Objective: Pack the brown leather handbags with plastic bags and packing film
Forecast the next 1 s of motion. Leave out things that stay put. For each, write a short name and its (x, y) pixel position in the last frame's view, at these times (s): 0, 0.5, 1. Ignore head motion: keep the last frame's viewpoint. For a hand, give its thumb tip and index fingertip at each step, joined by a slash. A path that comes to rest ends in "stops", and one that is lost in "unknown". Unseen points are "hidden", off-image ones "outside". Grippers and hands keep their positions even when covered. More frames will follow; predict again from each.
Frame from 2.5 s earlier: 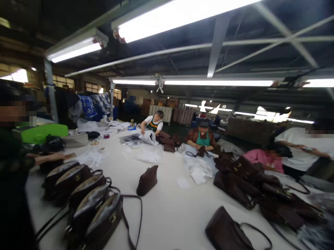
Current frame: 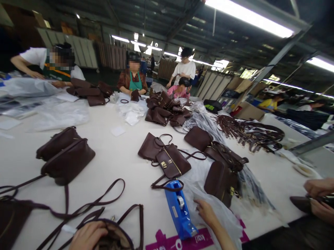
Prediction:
right hand: (200, 205)/(194, 202) (198, 206)/(196, 203) (202, 206)/(202, 204)

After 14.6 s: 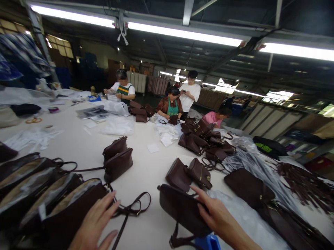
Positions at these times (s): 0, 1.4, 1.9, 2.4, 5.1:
brown leather handbag with gold clasp: (184, 210) hidden (135, 249) outside outside

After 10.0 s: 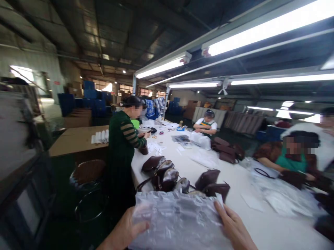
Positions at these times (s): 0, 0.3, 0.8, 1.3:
clear air-cushion film sheet: (180, 222) (202, 234) (249, 242) (225, 225)
left hand: (149, 225)/(154, 210) (164, 209)/(164, 208) (214, 193)/(209, 197) (182, 180)/(185, 180)
right hand: (215, 202)/(210, 204) outside/(226, 239) outside/(271, 244) (279, 236)/(260, 228)

